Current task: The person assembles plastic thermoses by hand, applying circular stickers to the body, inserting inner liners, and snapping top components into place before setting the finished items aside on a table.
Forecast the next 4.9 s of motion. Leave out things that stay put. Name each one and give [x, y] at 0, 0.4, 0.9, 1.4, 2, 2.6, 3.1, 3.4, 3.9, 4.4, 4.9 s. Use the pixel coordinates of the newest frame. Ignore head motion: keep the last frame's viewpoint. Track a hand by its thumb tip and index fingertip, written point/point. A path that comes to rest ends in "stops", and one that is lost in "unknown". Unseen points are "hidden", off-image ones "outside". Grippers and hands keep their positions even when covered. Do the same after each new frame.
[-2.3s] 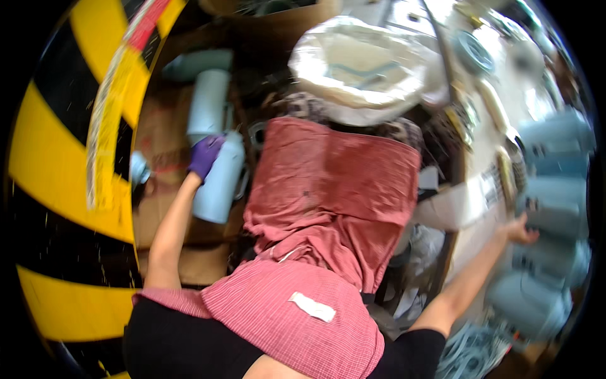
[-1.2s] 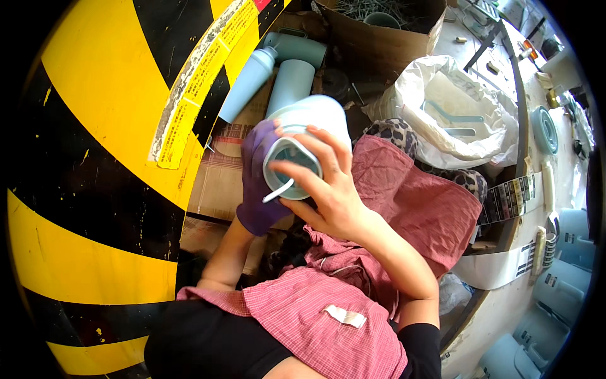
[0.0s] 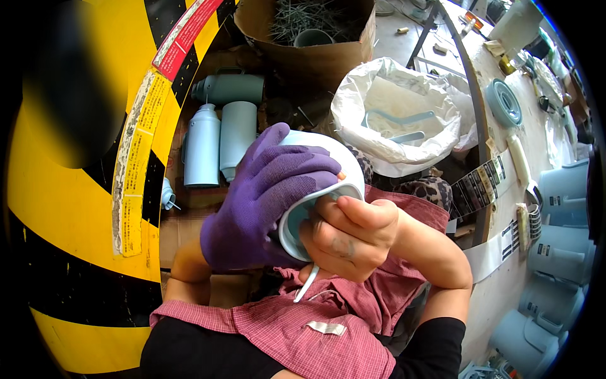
light blue thermos shell: [320, 185] [330, 130] outside outside [392, 242] [385, 254] [391, 241] [390, 238] [390, 247] [395, 252] [381, 238]
white gasket ring: hidden hidden hidden hidden [461, 196] [392, 250] hidden hidden hidden hidden hidden
thin plastic sprue: [306, 283] [332, 228] hidden hidden hidden hidden hidden hidden hidden hidden hidden
left hand: [318, 235]/[331, 178] [346, 161]/[340, 90] outside [241, 11]/outside [370, 293]/[389, 216] [376, 269]/[373, 236] [395, 270]/[385, 223] [395, 267]/[383, 226] [380, 276]/[375, 251] [388, 279]/[378, 257] [361, 269]/[344, 225]
right hand: [302, 256]/[319, 226] [339, 197]/[359, 164] [434, 98]/[431, 95] [412, 102]/[413, 102] [465, 220]/[472, 207] [403, 244]/[402, 220] [397, 264]/[401, 254] [400, 238]/[408, 239] [390, 269]/[394, 265] [394, 278]/[397, 269] [487, 230]/[489, 203]

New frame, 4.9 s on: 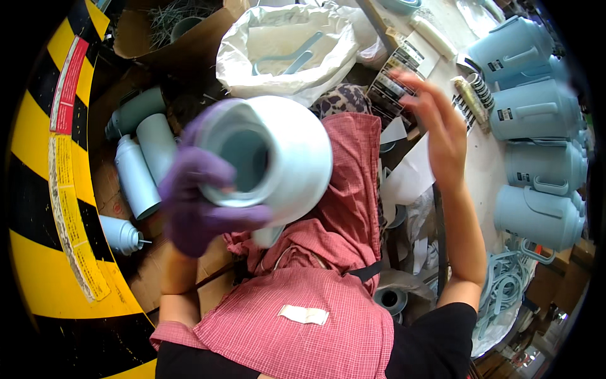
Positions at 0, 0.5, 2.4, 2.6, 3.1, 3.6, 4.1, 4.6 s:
light blue thermos shell: [270, 159] [290, 163] [292, 160] [293, 176] [289, 173] [299, 169] [296, 163] [296, 164]
narrow black logo sticker: hidden hidden hidden [465, 122] [465, 125] [311, 166] [299, 130] [296, 129]
rectangular black product label: hidden [421, 52] [301, 228] [320, 261] hidden hidden hidden hidden
white sticker backing strip: [412, 172] [412, 172] [432, 156] stops
left hand: [266, 203]/[219, 165] [280, 78]/[274, 74] [249, 81]/[258, 70] [242, 85]/[249, 78] [288, 60]/[267, 59] [290, 159]/[286, 142] [284, 127]/[272, 127] [275, 129]/[263, 129]
right hand: [416, 104]/[405, 75] [422, 57]/[429, 53] [465, 123]/[469, 118] [466, 122]/[469, 118] [471, 132]/[474, 130] [326, 161]/[329, 154] [309, 130]/[315, 128] [307, 127]/[323, 112]

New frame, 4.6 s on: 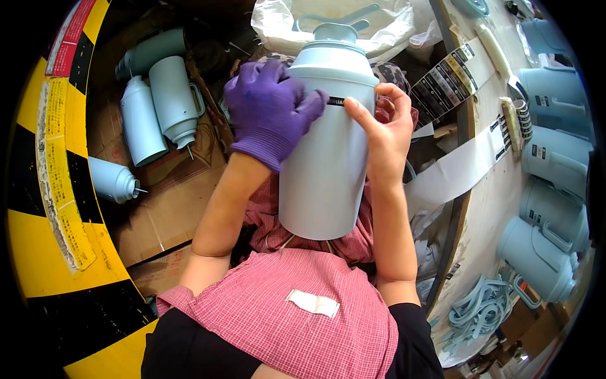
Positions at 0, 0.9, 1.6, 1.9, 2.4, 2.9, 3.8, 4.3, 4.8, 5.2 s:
light blue thermos shell: [327, 140] [274, 94] [295, 111] [313, 167] [314, 160] [273, 157] [266, 179] [292, 200] [340, 206] [361, 208]
light blue carry handle: [341, 18] [341, 18] [341, 18] [341, 18] [341, 18] [341, 18] outside outside [313, 58] [352, 61]
round light blue base cap: hidden [377, 289] [478, 230] [448, 227] [461, 193] [401, 174] [348, 114] hidden hidden hidden
narrow black logo sticker: [335, 101] [260, 43] [191, 143] [203, 184] hidden hidden hidden hidden hidden hidden
left hand: [312, 97]/[297, 93] outside [176, 104]/[182, 85] [216, 145]/[216, 124] [152, 170]/[147, 141] [124, 168]/[131, 138] [278, 299]/[181, 217] [302, 276]/[213, 175] [257, 172]/[263, 158] [292, 154]/[312, 131]
right hand: [350, 103]/[368, 90] [378, 298]/[386, 296] [486, 281]/[489, 247] [395, 317]/[411, 285] [518, 225]/[515, 119] [502, 136]/[479, 83] outside [404, 108]/[432, 51] [402, 145]/[422, 81] [417, 150]/[430, 89]

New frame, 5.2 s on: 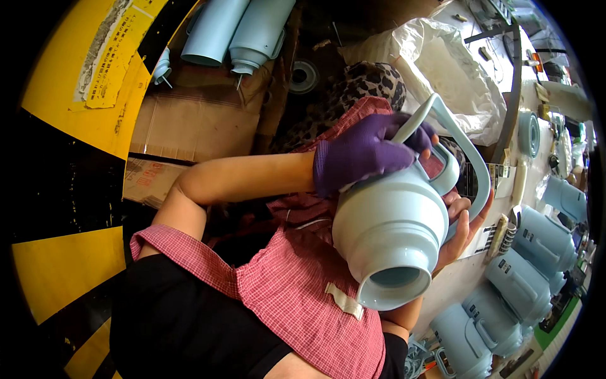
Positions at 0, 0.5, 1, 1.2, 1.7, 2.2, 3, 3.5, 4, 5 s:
light blue thermos shell: [390, 227] [379, 241] [466, 179] [487, 286] [487, 302] stops
light blue carry handle: [459, 133] [487, 148] [370, 202] [465, 260] [511, 288] hidden hidden hidden hidden hidden
round light blue base cap: hidden hidden [357, 216] [438, 214] hidden hidden hidden hidden hidden hidden
bunch of plastic sprues: hidden hidden hidden hidden [354, 123] [354, 123] [354, 123] [345, 151] [351, 134] [376, 156]
left hand: [407, 163]/[425, 158] [419, 190]/[443, 159] [424, 144]/[458, 133] [364, 110]/[383, 92] [315, 201]/[321, 206] [327, 106]/[331, 103] [340, 108]/[344, 101] [345, 132]/[342, 131] [341, 138]/[339, 139] [354, 148]/[352, 145]
right hand: [463, 213]/[485, 183] [459, 245]/[478, 210] [480, 203]/[481, 185] [460, 315]/[469, 305] [478, 316]/[482, 324] [356, 137]/[358, 141] [366, 148]/[372, 148] [341, 180]/[353, 181] [362, 143]/[363, 147] [351, 175]/[351, 180]

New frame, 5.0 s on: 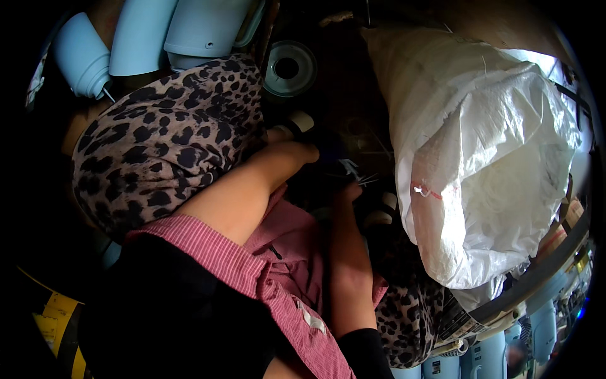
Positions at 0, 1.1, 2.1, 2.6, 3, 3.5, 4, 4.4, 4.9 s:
light blue thermos shell: [208, 27] [208, 27] [208, 27] [208, 27] outside [89, 96] [88, 194] [99, 196] [91, 195]
thin plastic sprue: [144, 119] [144, 119] [144, 119] [144, 119] [126, 144] [104, 183] [81, 175] [86, 182] [80, 195]
bunch of plastic sprues: [352, 172] [337, 133] hidden hidden hidden hidden hidden hidden hidden
bunch of white gasket rings: hidden hidden hidden hidden hidden [313, 138] [533, 203] [508, 179] hidden
white gasket ring: hidden hidden hidden [313, 135] [313, 135] [313, 135] [313, 135] [313, 135] [317, 169]
right hand: [323, 167]/[324, 168] [359, 145]/[358, 152] [309, 203]/[294, 195] [366, 151]/[377, 151] [335, 125]/[349, 119] [315, 143]/[318, 131] [506, 214]/[522, 206] [493, 205]/[513, 190] [316, 153]/[315, 136]

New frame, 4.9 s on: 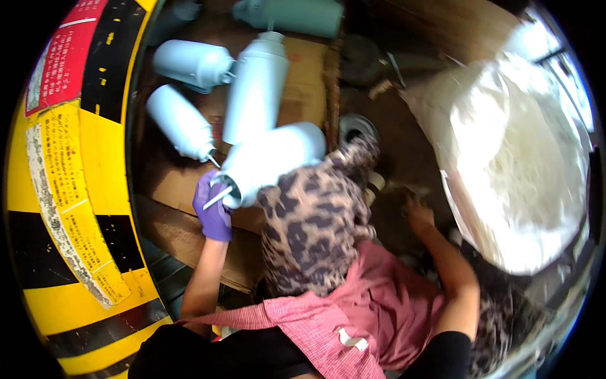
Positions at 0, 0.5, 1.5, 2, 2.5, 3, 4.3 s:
light blue thermos shell: [270, 161] [201, 203] [212, 370] outside [175, 100] outside outside
thin plastic sprue: [218, 197] [203, 213] [241, 376] hidden hidden hidden hidden
white gasket ring: [410, 221] [410, 258] hidden hidden hidden hidden hidden
left hand: [220, 181]/[217, 171] [204, 197]/[200, 184] [256, 356]/[239, 352] unknown
right hand: [412, 215]/[411, 200] [428, 252]/[417, 232] [256, 356]/[242, 342] outside/[458, 371] [522, 155]/[521, 149] outside [402, 378]/[408, 374]

